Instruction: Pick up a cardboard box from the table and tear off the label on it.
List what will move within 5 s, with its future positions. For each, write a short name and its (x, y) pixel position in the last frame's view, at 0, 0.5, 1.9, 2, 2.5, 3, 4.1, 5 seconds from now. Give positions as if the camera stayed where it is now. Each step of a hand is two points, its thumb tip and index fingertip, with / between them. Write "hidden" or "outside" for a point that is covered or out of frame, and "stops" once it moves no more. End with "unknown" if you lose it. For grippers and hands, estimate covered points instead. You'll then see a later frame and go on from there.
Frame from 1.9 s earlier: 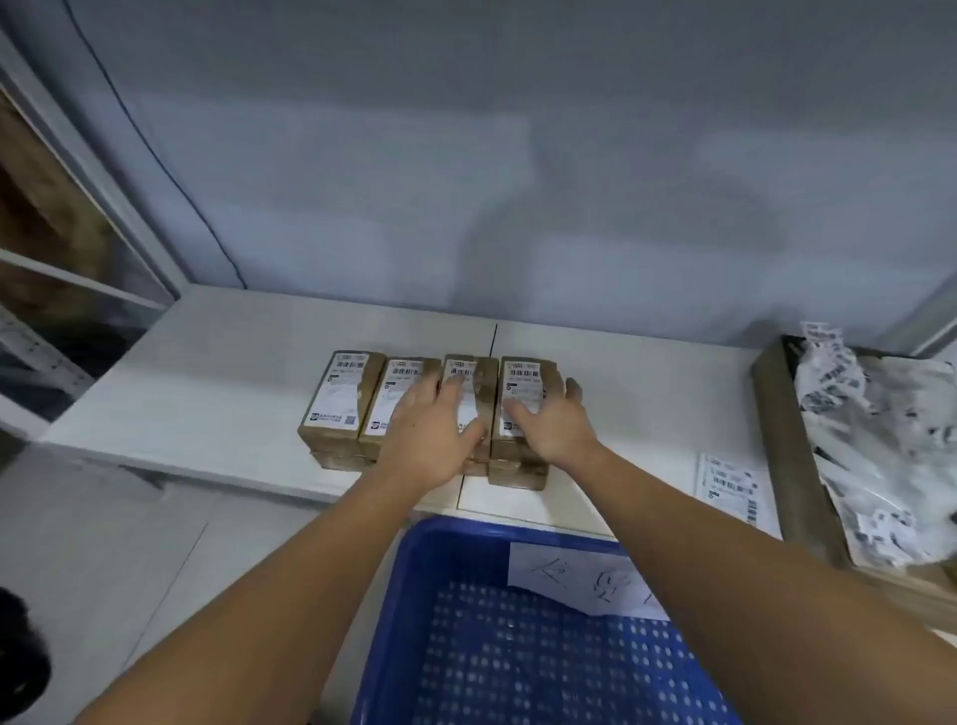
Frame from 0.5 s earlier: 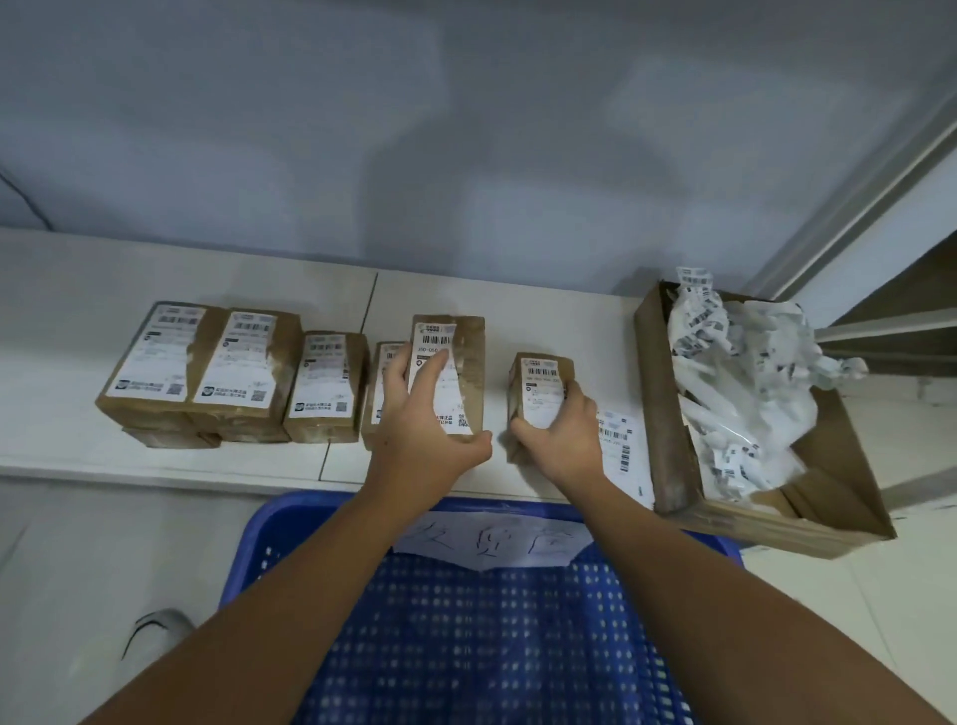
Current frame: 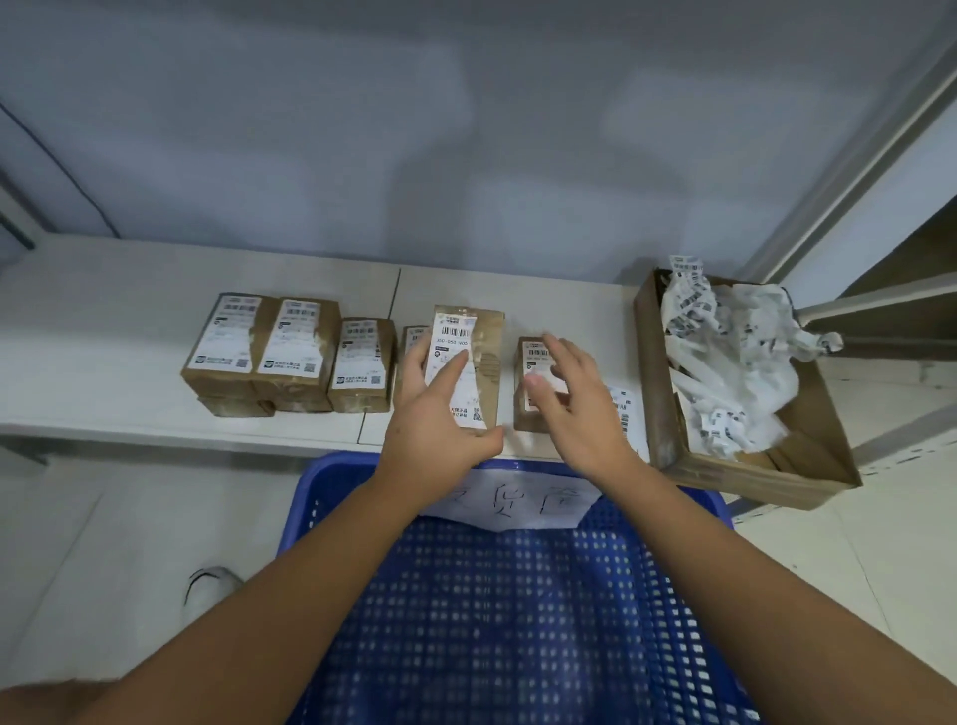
cardboard box marked 4-2: (467, 369) (549, 492) (536, 446) (537, 447) (530, 443) (522, 445) (515, 443) (513, 442)
old white shipping label: (455, 369) (534, 489) (542, 445) (543, 446) (538, 441) (532, 441) stops
left hand: (505, 425)/(463, 349) (573, 593)/(529, 444) (540, 465)/(503, 381) (539, 466)/(504, 384) (536, 467)/(502, 385) (533, 471)/(502, 392) stops
right hand: (529, 371)/(546, 330) (559, 527)/(571, 446) (535, 517)/(550, 490) (536, 518)/(549, 491) (540, 503)/(543, 495) (534, 516)/(535, 505) (530, 520)/(528, 500) (531, 511)/(529, 504)

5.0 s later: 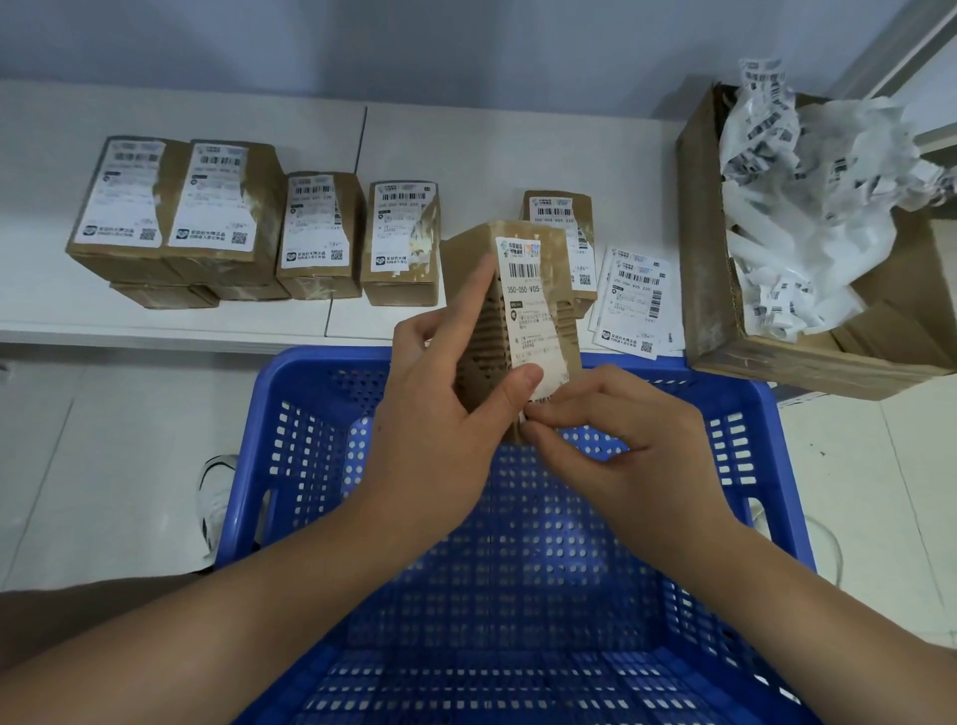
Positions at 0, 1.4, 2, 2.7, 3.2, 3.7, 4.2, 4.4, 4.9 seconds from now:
cardboard box marked 4-2: (510, 324) (516, 324) (525, 327) (518, 312) (530, 322) (521, 320) (548, 354) (552, 342) (545, 324)
old white shipping label: (531, 320) (540, 318) (546, 321) (537, 312) (550, 318) (540, 315) (571, 338) (573, 337) (567, 326)
left hand: (530, 368)/(482, 249) (540, 376)/(495, 254) (548, 375)/(501, 257) (536, 356)/(485, 240) (547, 369)/(502, 255) (539, 353)/(477, 250) (549, 404)/(520, 304) (538, 404)/(524, 302) (519, 382)/(509, 283)
right hand: (536, 420)/(533, 410) (541, 425)/(541, 426) (547, 436)/(559, 433) (551, 410)/(547, 395) (563, 418)/(562, 420) (554, 406)/(554, 409) (569, 406)/(566, 414) (566, 408)/(565, 417) (589, 385)/(584, 391)

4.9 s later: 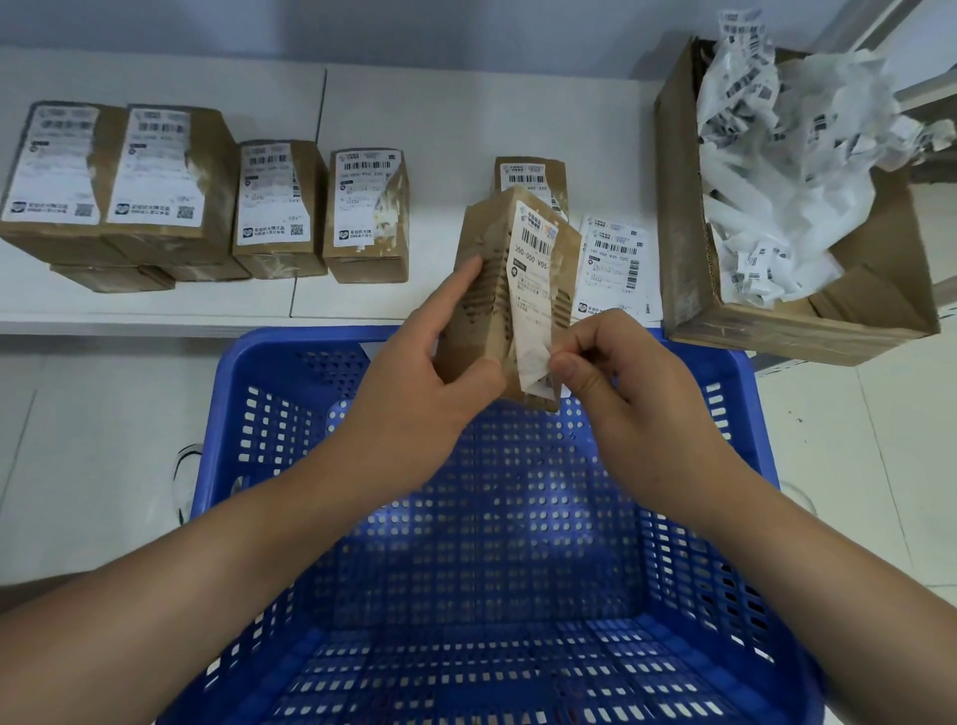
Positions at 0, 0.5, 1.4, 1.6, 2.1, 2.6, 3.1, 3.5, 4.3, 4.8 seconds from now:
cardboard box marked 4-2: (510, 296) (512, 296) (522, 299) (525, 299) (526, 314) (526, 323) (518, 339) (522, 335) (533, 343) (535, 343)
old white shipping label: (532, 297) (527, 288) (546, 298) (549, 297) (552, 298) (557, 317) (566, 317) (557, 305) (557, 328) (566, 322)
left hand: (485, 358)/(471, 253) (495, 360)/(469, 259) (498, 366)/(483, 249) (500, 360)/(484, 245) (513, 343)/(495, 258) (492, 369)/(504, 266) (489, 377)/(494, 284) (503, 378)/(500, 284) (517, 387)/(518, 289) (517, 395)/(527, 290)
right hand: (558, 359)/(552, 365) (517, 384)/(535, 359) (553, 361)/(573, 366) (560, 356)/(577, 361) (553, 360)/(551, 341) (576, 351)/(574, 336) (614, 334)/(598, 321) (572, 363)/(550, 335) (544, 415)/(519, 350) (564, 368)/(576, 364)

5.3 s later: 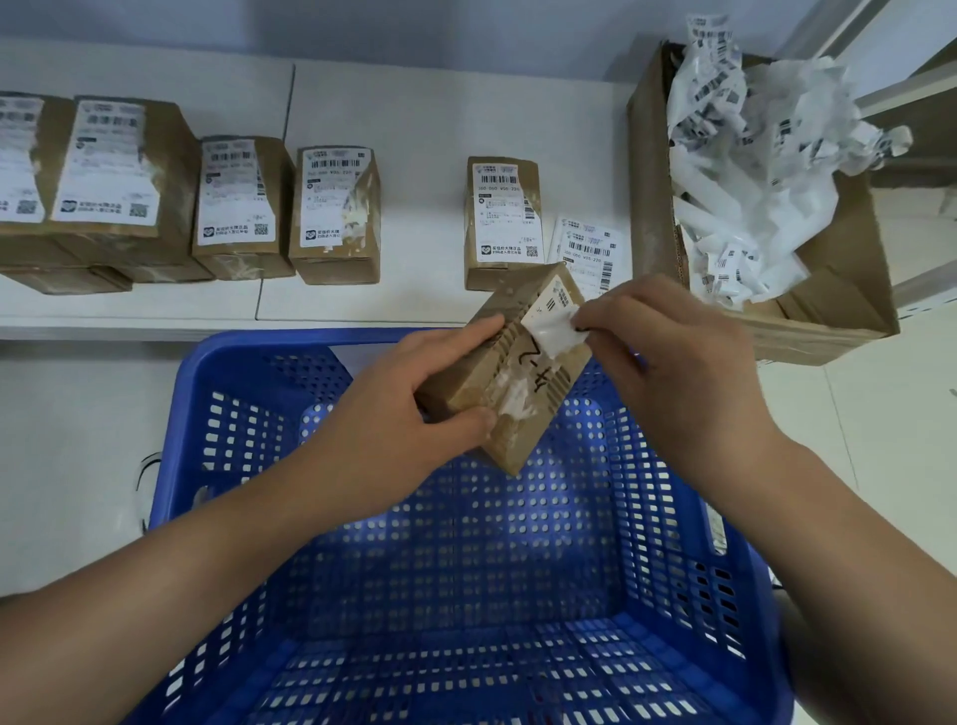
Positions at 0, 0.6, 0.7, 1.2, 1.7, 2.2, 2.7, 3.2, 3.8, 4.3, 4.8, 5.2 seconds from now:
cardboard box marked 4-2: (508, 366) (497, 350) (501, 349) (518, 346) (508, 344) (512, 346) (509, 351) (521, 347) (514, 341) (505, 377) (533, 378) (527, 380)
old white shipping label: (555, 318) (527, 318) (531, 320) (554, 310) (566, 290) (564, 289) (562, 305) (595, 283) (569, 297) (552, 336) (577, 315) (767, 238)
left hand: (489, 413)/(500, 311) (483, 398)/(485, 295) (488, 400)/(490, 295) (503, 410)/(512, 299) (476, 396)/(494, 294) (487, 404)/(505, 298) (483, 411)/(508, 309) (488, 405)/(511, 300) (487, 401)/(510, 300) (508, 419)/(479, 293) (522, 404)/(528, 298) (513, 397)/(508, 294)
right hand: (601, 320)/(586, 318) (537, 366)/(556, 306) (528, 374)/(537, 319) (531, 371)/(545, 362) (601, 313)/(609, 319) (566, 331)/(589, 308) (555, 343)/(566, 340) (632, 293)/(639, 309) (583, 312)/(578, 278) (552, 347)/(562, 337) (588, 311)/(596, 317) (776, 240)/(782, 248)

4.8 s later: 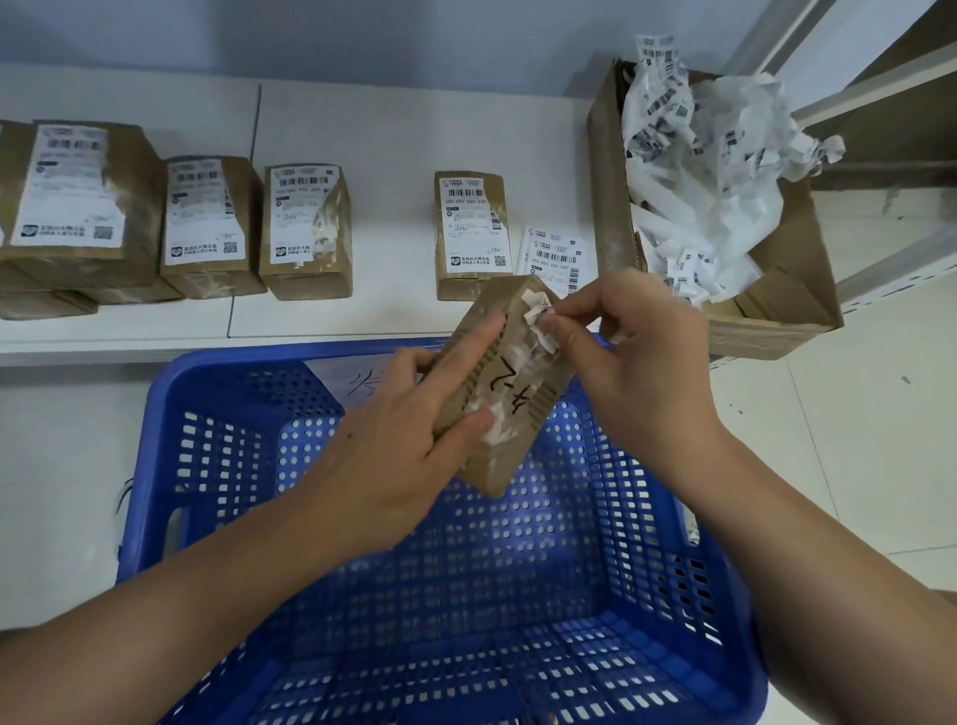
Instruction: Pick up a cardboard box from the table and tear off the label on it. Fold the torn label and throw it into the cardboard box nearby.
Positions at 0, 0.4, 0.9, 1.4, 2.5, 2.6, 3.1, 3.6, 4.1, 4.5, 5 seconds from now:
cardboard box marked 4-2: (501, 381) (496, 384) (507, 380) (494, 360) (402, 255) stops
old white shipping label: (540, 320) (711, 242) (700, 250) (667, 262) hidden hidden hidden hidden hidden hidden hidden
new shipping label with backing paper: (553, 268) (553, 268) (553, 268) (553, 268) (553, 268) (553, 268) (553, 268) (582, 284) (612, 267) (645, 233) hidden
left hand: (490, 406)/(489, 305) (482, 401)/(472, 302) (494, 402)/(480, 301) (480, 376)/(459, 280) (400, 256)/(354, 246) (399, 260)/(355, 252) (388, 268)/(368, 260) (517, 323)/(500, 333) (528, 297)/(534, 308) (547, 289)/(556, 307) (492, 424)/(507, 423)
right hand: (549, 315)/(557, 321) (718, 243)/(724, 251) (703, 257)/(699, 250) (681, 249)/(671, 250) (540, 363)/(532, 332) (541, 347)/(535, 316) (536, 338)/(544, 308) (557, 344)/(550, 346) (547, 328)/(555, 317) (551, 315)/(558, 281) (526, 432)/(520, 393)

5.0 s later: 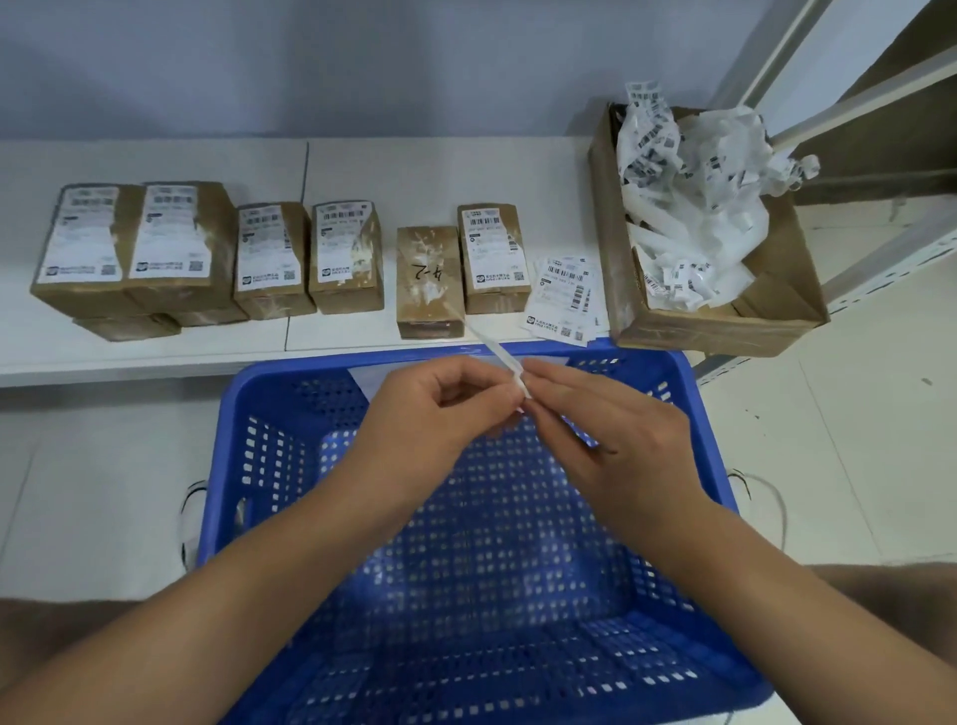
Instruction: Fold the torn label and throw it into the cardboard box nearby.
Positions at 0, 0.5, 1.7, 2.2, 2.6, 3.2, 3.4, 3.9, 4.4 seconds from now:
new shipping label with backing paper: (499, 356) (469, 333) (491, 296) (482, 291) (491, 318) (523, 325) (520, 331) (513, 326) (533, 309)
left hand: (510, 396)/(522, 394) (481, 364)/(498, 376) (492, 362)/(492, 365) (490, 355)/(493, 355) (470, 347)/(465, 355) (475, 354)/(493, 331) (495, 346)/(488, 327) (475, 346)/(476, 302) (447, 335)/(465, 281)
right hand: (537, 403)/(531, 372) (507, 381)/(500, 354) (507, 366)/(501, 359) (516, 357)/(512, 353) (549, 330)/(544, 329) (582, 312)/(578, 302) (568, 329)/(562, 321) (580, 322)/(574, 312) (647, 287)/(644, 279)

